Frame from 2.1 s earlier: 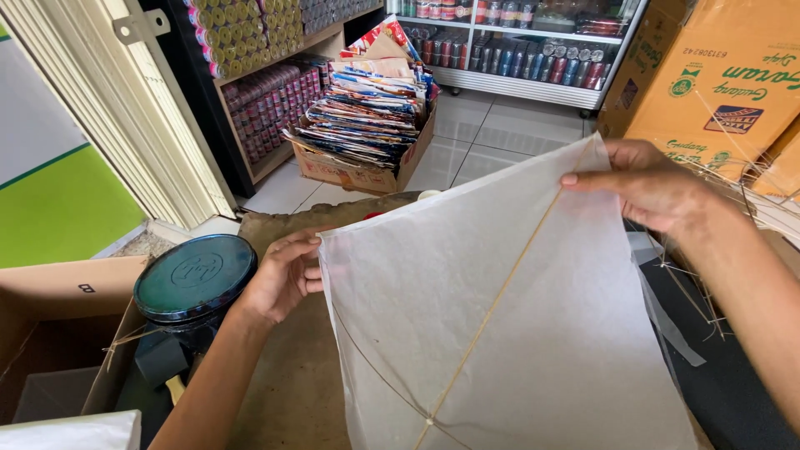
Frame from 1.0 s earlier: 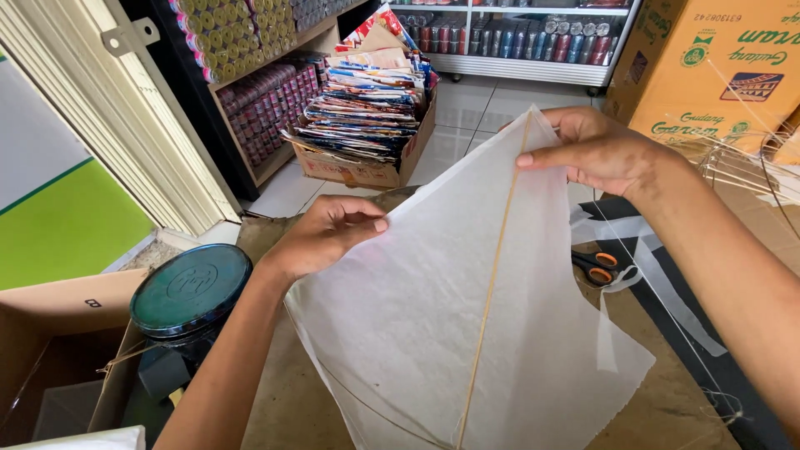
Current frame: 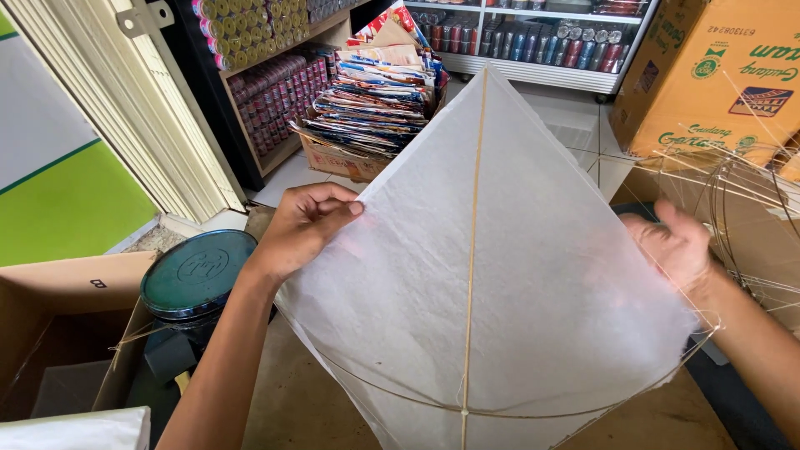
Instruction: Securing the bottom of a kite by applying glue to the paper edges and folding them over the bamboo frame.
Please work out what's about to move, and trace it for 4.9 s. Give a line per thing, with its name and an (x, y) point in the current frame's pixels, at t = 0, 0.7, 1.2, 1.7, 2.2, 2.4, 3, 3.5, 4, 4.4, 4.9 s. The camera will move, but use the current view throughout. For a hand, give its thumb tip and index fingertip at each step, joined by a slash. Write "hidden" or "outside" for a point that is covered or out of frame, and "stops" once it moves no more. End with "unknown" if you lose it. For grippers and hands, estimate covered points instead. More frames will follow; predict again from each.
white paper kite with bamboo frame: (472, 281) (465, 271) (463, 230) (445, 205) (419, 207) (416, 202) (409, 204) (412, 207) (439, 193) (448, 196) (455, 185)
left hand: (361, 209)/(366, 209) (393, 193)/(381, 184) (384, 151)/(377, 133) (345, 141)/(327, 126) (342, 133)/(322, 120) (345, 133)/(326, 122) (346, 136)/(327, 119) (348, 143)/(329, 123) (342, 154)/(331, 133) (343, 152)/(325, 133) (323, 102)/(315, 95)
right hand: (664, 207)/(606, 237) (569, 217)/(546, 197) (608, 187)/(577, 137) (712, 300)/(619, 205) (627, 347)/(546, 244) (656, 321)/(526, 239) (510, 258)/(520, 223) (538, 223)/(541, 224) (672, 204)/(664, 202) (672, 211)/(674, 183) (697, 203)/(682, 178)

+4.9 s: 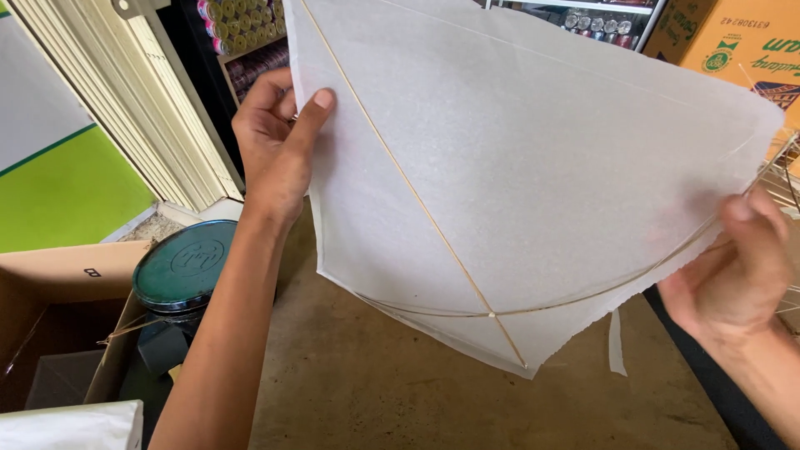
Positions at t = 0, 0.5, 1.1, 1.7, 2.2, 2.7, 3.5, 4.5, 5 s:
white paper kite with bamboo frame: (462, 181) (457, 180) (439, 284) (438, 307) (443, 325) (432, 345) (432, 328) (429, 363) (430, 359)
left hand: (325, 91)/(316, 84) (358, 156)/(336, 119) (359, 209)/(337, 169) (338, 257)/(331, 224) (330, 290)/(323, 235) (326, 312)/(310, 233) (432, 415)/(444, 398) outside outside
right hand: (720, 205)/(704, 178) (740, 268)/(620, 182) (545, 288)/(553, 254) (549, 283)/(572, 241) (552, 293)/(557, 263) (532, 299)/(537, 274) (467, 395)/(458, 396) outside outside

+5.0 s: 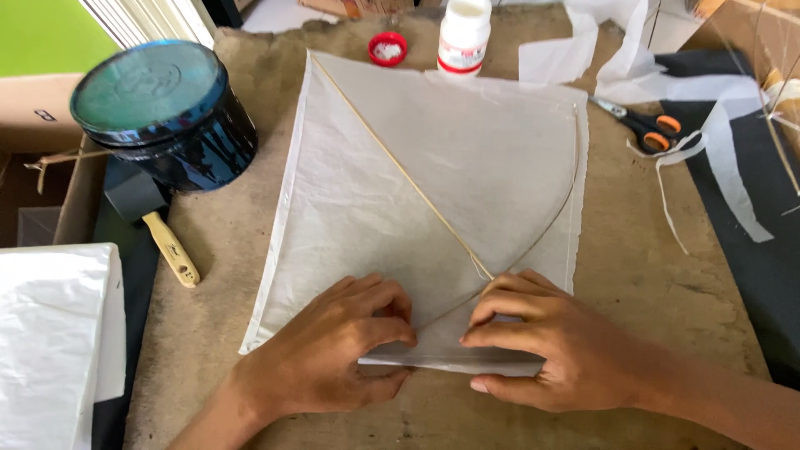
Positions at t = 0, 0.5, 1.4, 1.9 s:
left hand: (408, 379)/(410, 349) (392, 373)/(392, 359) (383, 358)/(383, 365) (386, 352)/(381, 361)
right hand: (468, 385)/(462, 350) (461, 385)/(462, 361) (460, 355)/(478, 358) (461, 352)/(476, 355)

